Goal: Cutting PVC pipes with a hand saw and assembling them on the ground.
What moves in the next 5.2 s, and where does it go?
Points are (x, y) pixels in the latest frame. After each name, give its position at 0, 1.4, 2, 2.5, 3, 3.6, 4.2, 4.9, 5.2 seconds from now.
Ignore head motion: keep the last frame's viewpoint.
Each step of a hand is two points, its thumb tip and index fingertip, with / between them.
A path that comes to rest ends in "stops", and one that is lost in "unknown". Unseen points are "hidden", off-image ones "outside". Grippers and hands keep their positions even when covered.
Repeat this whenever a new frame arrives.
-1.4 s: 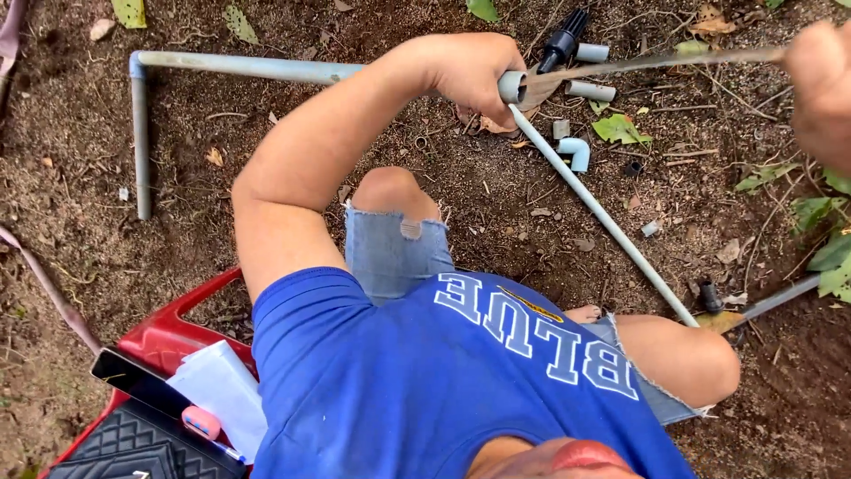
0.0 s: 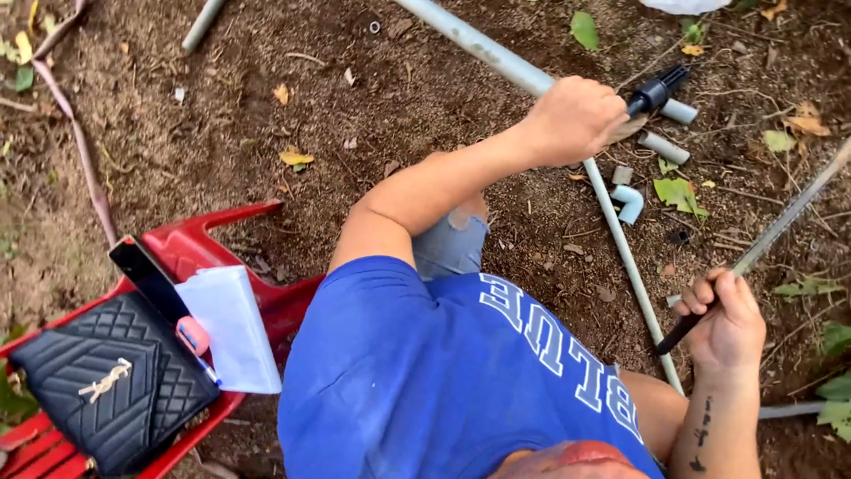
L-shaped grey PVC pipe with blue elbow: (459, 36) (439, 13) outside (427, 11) outside outside (549, 87) (562, 76) (510, 53)
hand saw with black handle: (761, 249) (755, 233) (735, 222) (718, 213) (776, 224) (722, 218) (717, 140) (761, 87) (732, 128)
left hand: (629, 117)/(602, 129) (608, 118)/(610, 125) (586, 121)/(576, 124) (572, 149)/(560, 148) (527, 119)/(509, 120) (674, 37)/(689, 52) (633, 235)/(655, 184) (625, 206)/(644, 153) (587, 178)/(597, 164)
right hand: (723, 273)/(716, 280) (699, 272)/(721, 244) (676, 272)/(700, 246) (669, 280)/(705, 245) (706, 286)/(752, 258) (696, 277)/(703, 254) (659, 192)/(666, 178) (671, 186)/(672, 176) (657, 202)/(653, 204)

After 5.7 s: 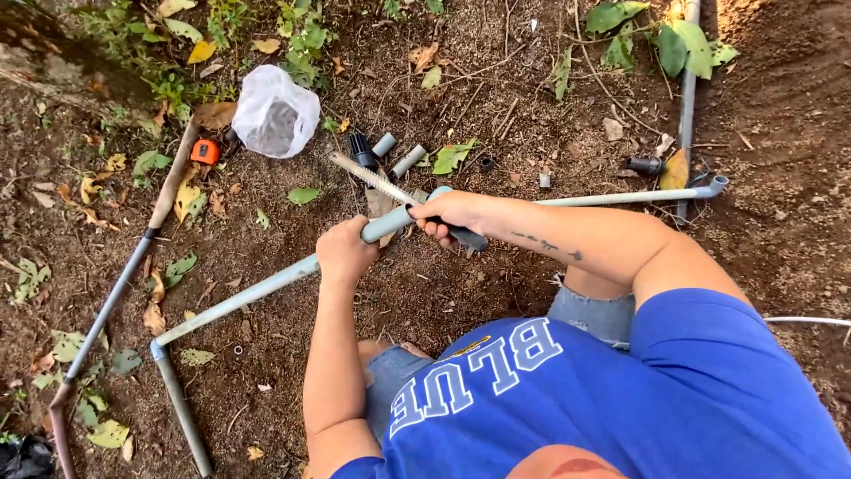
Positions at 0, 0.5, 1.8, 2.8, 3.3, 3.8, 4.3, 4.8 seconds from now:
L-shaped grey PVC pipe with blue elbow: (253, 293) (255, 293) (191, 337) (221, 311) (234, 316) (234, 315) (216, 333) (157, 349)
hand saw with black handle: (403, 198) (454, 96) (453, 148) (418, 146) (408, 167) (411, 172) (420, 145) (452, 115)
left hand: (374, 239)/(367, 231) (361, 243)/(356, 230) (242, 296)/(202, 319) (276, 286)/(238, 288) (252, 291)/(257, 290) (246, 296)/(259, 291) (251, 306)/(246, 312) (273, 288)/(229, 307)
right hand: (411, 211)/(422, 224) (450, 127)/(455, 148) (449, 174)/(448, 159) (430, 187)/(432, 158) (437, 197)/(431, 162) (436, 200)/(431, 165) (458, 189)/(447, 146) (482, 172)/(480, 125)

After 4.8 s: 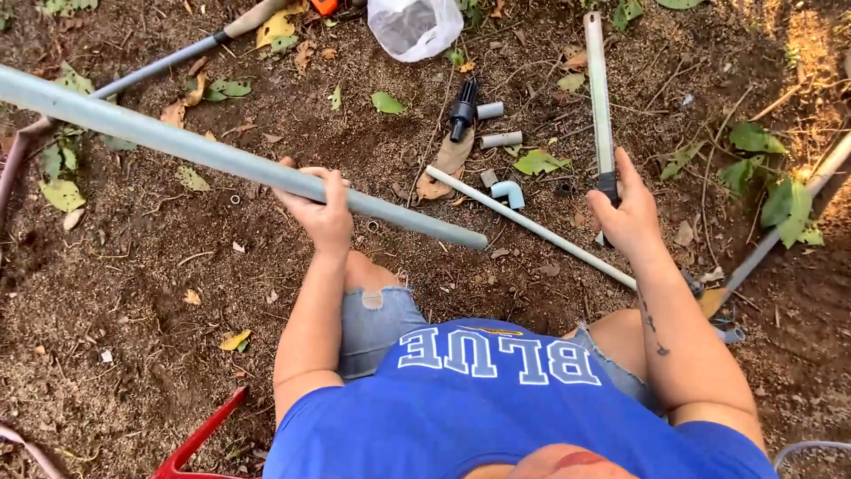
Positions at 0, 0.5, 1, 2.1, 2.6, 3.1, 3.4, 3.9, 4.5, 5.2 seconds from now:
L-shaped grey PVC pipe with blue elbow: (199, 150) (161, 206) (162, 182) (246, 64) (194, 151) (226, 169) (241, 177) (302, 178) (291, 174) (260, 163)
hand saw with black handle: (602, 126) (586, 149) (557, 179) (566, 171) (676, 231) (654, 244) (671, 247) (701, 251) (694, 236) (592, 221)
left hand: (334, 168)/(286, 157) (205, 152)/(195, 162) (169, 128)/(163, 149) (298, 71)/(297, 84) (142, 110)/(134, 117) unknown
right hand: (591, 195)/(617, 152) (584, 208)/(599, 162) (585, 221)/(578, 181) (594, 212)/(595, 164) (667, 271)/(686, 267) (644, 296)/(653, 298) (652, 284)/(660, 288) (685, 284)/(685, 295) (677, 282)/(675, 297) (707, 199)/(692, 203)

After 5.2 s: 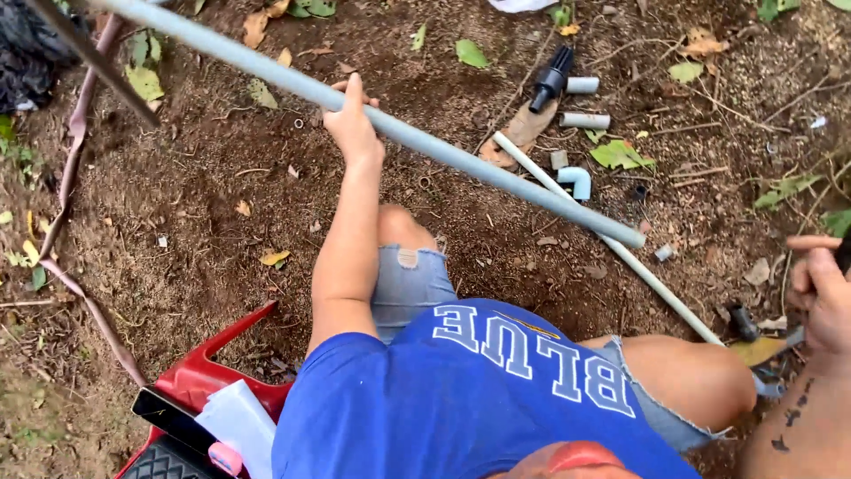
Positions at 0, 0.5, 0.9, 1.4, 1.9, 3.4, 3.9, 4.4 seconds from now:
L-shaped grey PVC pipe with blue elbow: (332, 100) (326, 100) (345, 96) (405, 90) (408, 82) (733, 335) hidden hidden
hand saw with black handle: (662, 240) (556, 198) (522, 221) (544, 179) hidden (721, 286) hidden hidden
flat hose with blue pipe section: (77, 126) (77, 126) (77, 126) (77, 126) (77, 126) (77, 126) (252, 31) (260, 32)
left hand: (353, 78)/(348, 84) (346, 79)/(342, 81) (375, 81)/(365, 81) (439, 101)/(429, 97) (381, 75)/(386, 71) (474, 160)/(474, 140) (464, 83)/(459, 58) (448, 72)/(457, 56)
right hand: (810, 252)/(789, 250) (589, 251)/(577, 234) (554, 261)/(554, 243) (542, 248)/(571, 233) (474, 197)/(486, 184) (761, 257)/(764, 249) unknown

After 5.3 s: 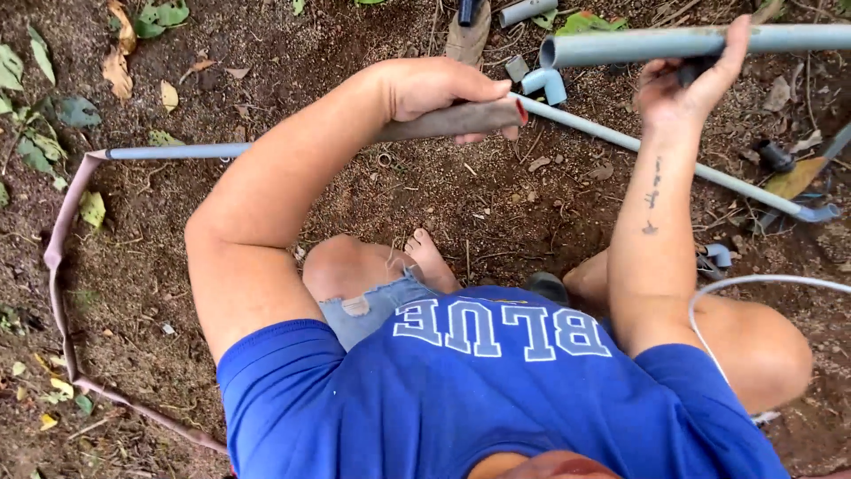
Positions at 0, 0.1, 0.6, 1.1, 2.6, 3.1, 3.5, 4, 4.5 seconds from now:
L-shaped grey PVC pipe with blue elbow: (758, 39) (758, 25) (727, 77) (723, 94) (729, 115) (721, 123) (749, 118) (793, 116) (842, 105)
hand saw with black handle: (694, 69) (683, 51) (577, 114) (616, 121) (671, 114) stops
flat hose with blue pipe section: (179, 152) (181, 159) (181, 197) (151, 191) (138, 194) (108, 194) (167, 180) (165, 165) (200, 137)
left hand: (507, 89)/(510, 138) (517, 100)/(524, 145) (512, 259)/(516, 247) (401, 92)/(383, 66) (466, 164)/(451, 128) (461, 174)/(449, 138) (459, 172)/(453, 150) (479, 170)/(469, 135) (469, 202)/(475, 179)
right hand: (736, 20)/(698, 35) (738, 6)/(697, 16) (607, 80)/(595, 97) (523, 117)/(554, 92) (564, 143)/(589, 137) (565, 155)/(577, 146) (557, 158)/(567, 147) (555, 158)/(562, 141) (547, 186)/(549, 164)

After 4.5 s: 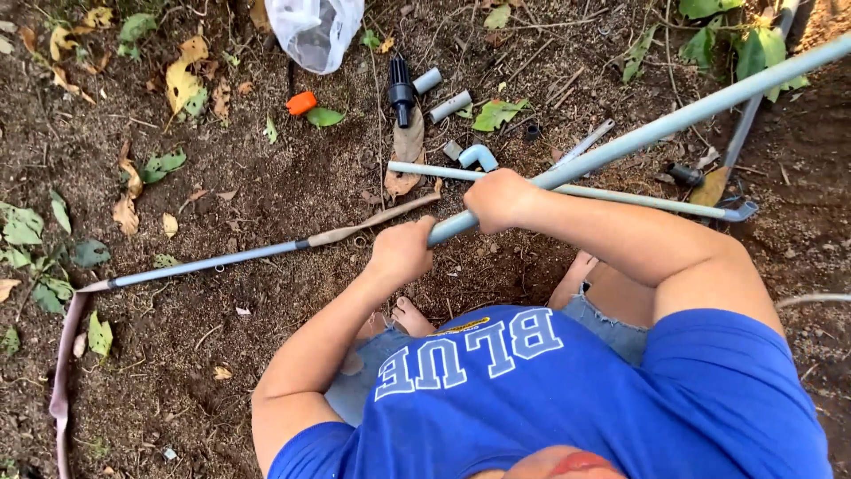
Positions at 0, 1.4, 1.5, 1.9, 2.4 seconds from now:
L-shaped grey PVC pipe with blue elbow: (672, 122) (643, 155) (638, 164) (574, 182) (645, 218)
left hand: (427, 252)/(428, 233) (370, 286)/(365, 283) (365, 284)/(357, 273) (363, 293)/(341, 274) (342, 326)/(341, 343)
right hand: (486, 226)/(484, 209) (602, 191)/(597, 171) (595, 199)/(590, 190) (570, 192)/(555, 186) (585, 227)/(580, 223)

